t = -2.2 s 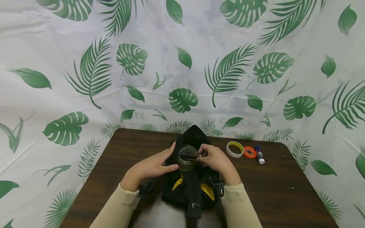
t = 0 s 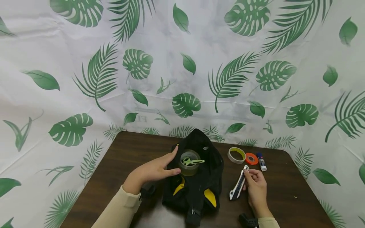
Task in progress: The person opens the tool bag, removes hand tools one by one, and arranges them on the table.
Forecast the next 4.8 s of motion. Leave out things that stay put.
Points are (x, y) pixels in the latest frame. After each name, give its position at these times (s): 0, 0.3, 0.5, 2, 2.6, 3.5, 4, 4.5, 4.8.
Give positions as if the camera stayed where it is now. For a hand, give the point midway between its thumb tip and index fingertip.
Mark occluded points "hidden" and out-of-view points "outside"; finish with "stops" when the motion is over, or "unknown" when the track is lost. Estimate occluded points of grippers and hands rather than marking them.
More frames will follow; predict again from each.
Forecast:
right hand: (248, 169) (246, 171) (243, 170) (242, 172) (250, 167) (225, 151) (205, 149) (195, 153) (196, 157)

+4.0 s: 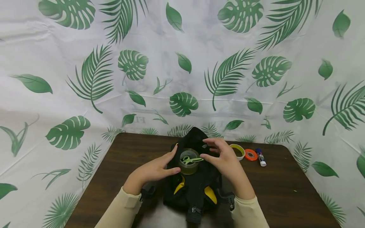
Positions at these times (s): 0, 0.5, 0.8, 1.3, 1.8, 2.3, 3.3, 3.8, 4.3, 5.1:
light green scissors: (191, 160) (191, 160) (190, 161) (190, 161) (190, 157) (195, 160) (226, 162) (250, 174) (256, 181) (255, 179)
right hand: (203, 148) (193, 152) (195, 156) (197, 159) (199, 154) (204, 149) (240, 145) (258, 154) (257, 163) (252, 167)

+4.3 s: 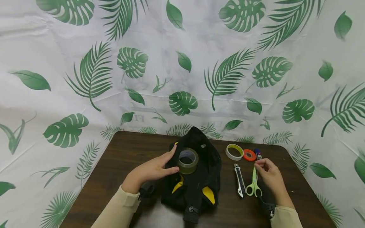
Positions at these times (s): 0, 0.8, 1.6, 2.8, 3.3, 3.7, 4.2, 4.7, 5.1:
right hand: (256, 164) (250, 167) (251, 166) (242, 155) (221, 149) (206, 143) (191, 141) (189, 150) (187, 154)

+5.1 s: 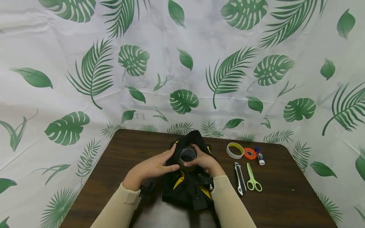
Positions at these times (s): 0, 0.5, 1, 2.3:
brown packing tape roll: (188, 159) (188, 158) (189, 157) (217, 148)
right hand: (188, 152) (189, 156) (188, 155) (220, 146)

